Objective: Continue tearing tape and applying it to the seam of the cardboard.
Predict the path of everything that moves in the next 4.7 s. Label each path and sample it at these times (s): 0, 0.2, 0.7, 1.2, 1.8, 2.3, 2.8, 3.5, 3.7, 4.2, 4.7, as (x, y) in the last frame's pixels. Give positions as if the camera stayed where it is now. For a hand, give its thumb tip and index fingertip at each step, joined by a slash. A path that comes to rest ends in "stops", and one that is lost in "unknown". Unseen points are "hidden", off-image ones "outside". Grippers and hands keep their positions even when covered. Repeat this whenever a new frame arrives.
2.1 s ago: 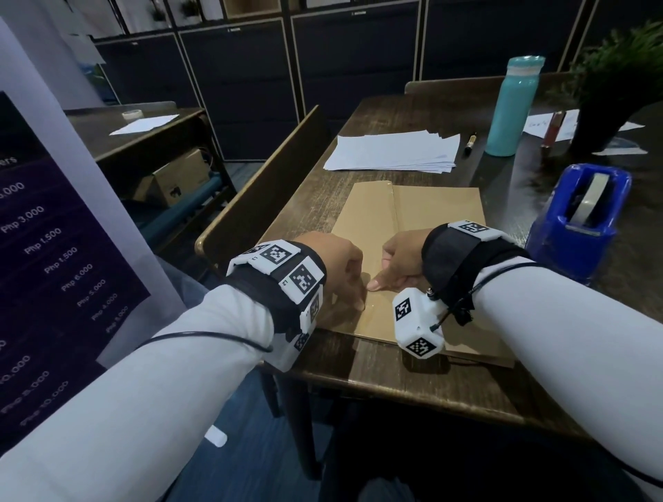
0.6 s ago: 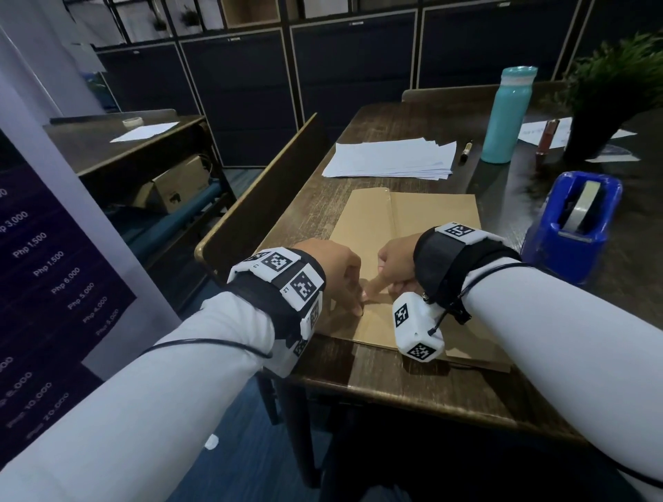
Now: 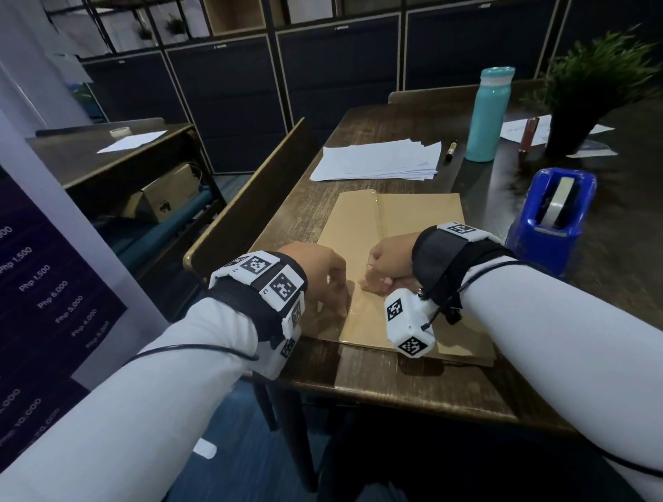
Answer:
brown paper envelope: (385, 269) (392, 264) (408, 258) stops
clear tape strip: hidden hidden hidden hidden hidden hidden (556, 231) (544, 239) (533, 243) (417, 191) (386, 197)
left hand: (345, 313)/(342, 285) (334, 285)/(343, 281) (450, 211)/(444, 220) (540, 205)/(532, 226) (542, 214)/(546, 226) (555, 204)/(558, 218) (548, 238)/(550, 250) (546, 245)/(545, 258) (533, 238)/(533, 252) (414, 211)/(437, 203) (357, 219)/(377, 208)
right hand: (365, 281)/(371, 281) (375, 260)/(382, 267) (498, 170)/(497, 172) (534, 166)/(542, 170) (540, 164)/(560, 168) (546, 161)/(563, 167) (543, 159)/(567, 170) (539, 162)/(567, 174) (541, 161)/(570, 166) (425, 189)/(416, 196) (393, 174)/(392, 183)

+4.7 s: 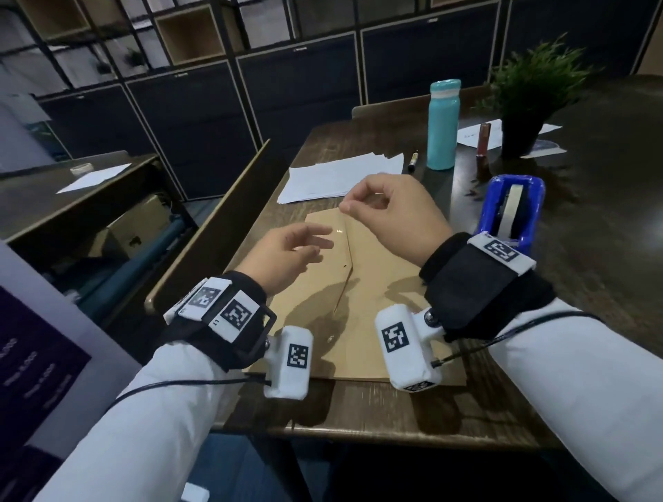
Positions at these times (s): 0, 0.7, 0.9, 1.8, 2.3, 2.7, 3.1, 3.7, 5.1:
clear tape strip: (341, 223) (338, 288) (336, 295) (333, 306) stops
left hand: (317, 246)/(336, 232) (329, 318)/(316, 275) (333, 323)/(318, 281) (326, 326)/(316, 292) (326, 325)/(315, 293) (325, 325)/(315, 294) (325, 323)/(315, 292) (326, 324)/(315, 292) (335, 318)/(313, 288)
right hand: (345, 200)/(345, 208) (338, 281)/(341, 285) (339, 286)/(338, 289) (339, 303)/(336, 300) (339, 296)/(339, 298) (333, 303)/(336, 301) (331, 306)/(335, 302) (332, 308)/(336, 302) (333, 302)/(337, 304)

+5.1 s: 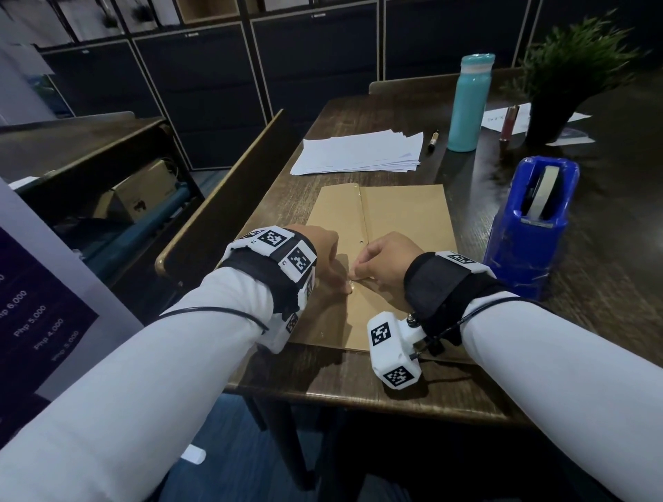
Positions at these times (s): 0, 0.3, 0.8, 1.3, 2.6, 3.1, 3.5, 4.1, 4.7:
brown paper envelope: (378, 261) (378, 261) (377, 262) (377, 263) (379, 272) (376, 279) (392, 274) stops
left hand: (350, 291)/(328, 260) (350, 290)/(328, 260) (348, 293)/(328, 264) (347, 293)/(329, 265) (345, 298)/(331, 269) (325, 270)/(321, 251) (449, 181)/(440, 191) (546, 195)/(532, 224) (549, 180)/(558, 197)
right hand: (349, 275)/(353, 277) (349, 276)/(360, 264) (338, 284)/(367, 271) (334, 281)/(367, 269) (338, 283)/(372, 271) (385, 218)/(399, 208) (470, 166)/(485, 165) (551, 141)/(541, 161) (561, 143)/(543, 173)

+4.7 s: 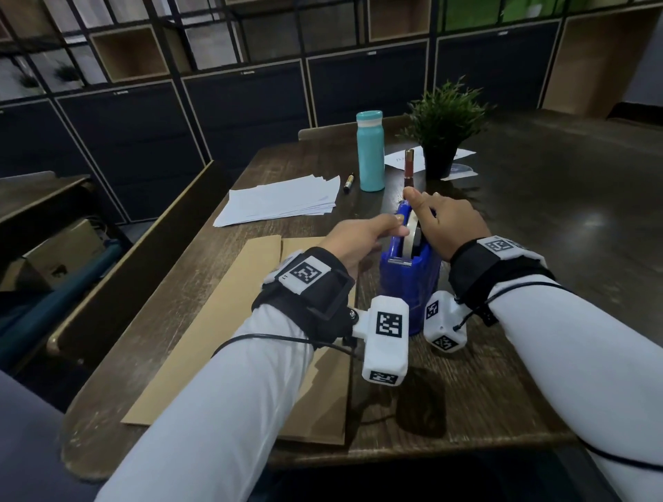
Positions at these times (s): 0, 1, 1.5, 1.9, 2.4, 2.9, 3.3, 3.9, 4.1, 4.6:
clear tape strip: hidden (399, 269) (396, 271) (359, 274) (276, 241) (253, 242) (261, 269) (255, 313) (254, 318) (253, 322)
left hand: (404, 225)/(407, 240) (401, 268)/(406, 289) (396, 275)/(396, 293) (360, 266)/(361, 289) (247, 240)/(285, 249) (233, 242)/(266, 254) (217, 284)/(236, 287) (235, 321)/(248, 320) (225, 325)/(246, 321) (230, 331)/(247, 321)
right hand: (409, 193)/(416, 213) (404, 192)/(414, 208) (403, 195)/(415, 207) (395, 195)/(415, 195) (280, 234)/(283, 238) (249, 231)/(255, 236) (257, 255)/(264, 259) (257, 303)/(258, 302) (262, 313)/(259, 313) (261, 316)/(259, 317)

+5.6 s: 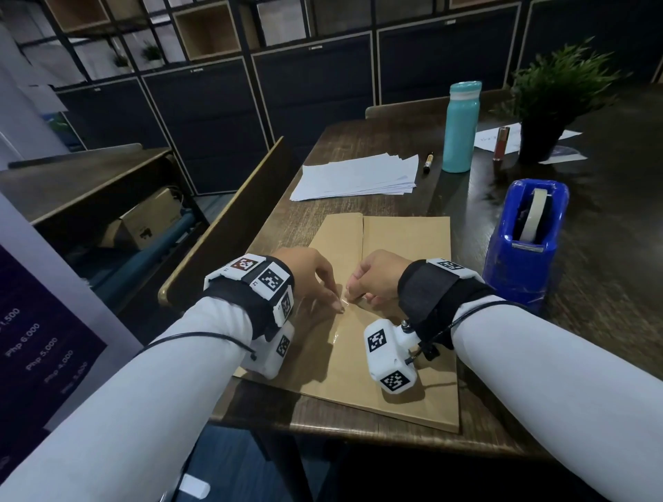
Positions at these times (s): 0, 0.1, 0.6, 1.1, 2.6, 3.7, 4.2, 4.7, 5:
brown paper envelope: (368, 306) (367, 307) (368, 306) (367, 307) (366, 309) (365, 307) (386, 304) stops
clear tape strip: (344, 301) (345, 302) (344, 298) (343, 297) (345, 293) (348, 292) (360, 289) stops
left hand: (343, 307)/(335, 294) (347, 311)/(334, 293) (342, 317)/(338, 282) (341, 315)/(340, 277) (339, 317)/(341, 279) (339, 316)/(340, 278) (349, 284)/(351, 260) (499, 206)/(489, 217) (521, 209)/(513, 237)
right hand: (348, 298)/(349, 294) (350, 296)/(351, 293) (346, 290)/(348, 289) (343, 292)/(351, 289) (339, 292)/(368, 289) (346, 290)/(372, 280) (391, 237)/(398, 240) (521, 180)/(516, 187) (521, 179)/(539, 196)

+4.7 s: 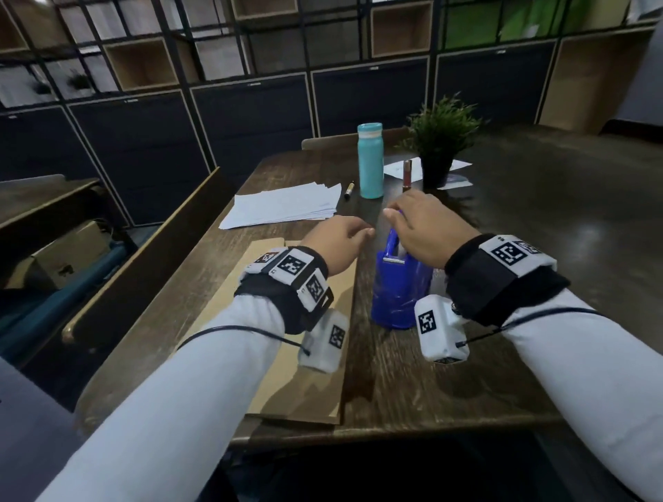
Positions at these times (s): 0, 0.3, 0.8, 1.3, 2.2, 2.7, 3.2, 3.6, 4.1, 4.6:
clear tape strip: hidden hidden hidden hidden (401, 259) (395, 272) (334, 258) (290, 241) (256, 245) (276, 291)
left hand: (373, 228)/(372, 236) (390, 229)/(391, 252) (398, 236)/(399, 258) (401, 232)/(401, 247) (401, 263)/(399, 276) (401, 277)/(398, 290) (330, 243)/(338, 267) (269, 225)/(297, 252) (253, 237)/(270, 249) (247, 290)/(254, 295)
right hand: (385, 207)/(389, 211) (389, 205)/(412, 218) (382, 203)/(412, 225) (383, 206)/(411, 223) (387, 195)/(408, 231) (382, 201)/(411, 224) (374, 203)/(388, 190) (294, 236)/(295, 240) (254, 236)/(261, 242) (283, 276)/(282, 281)

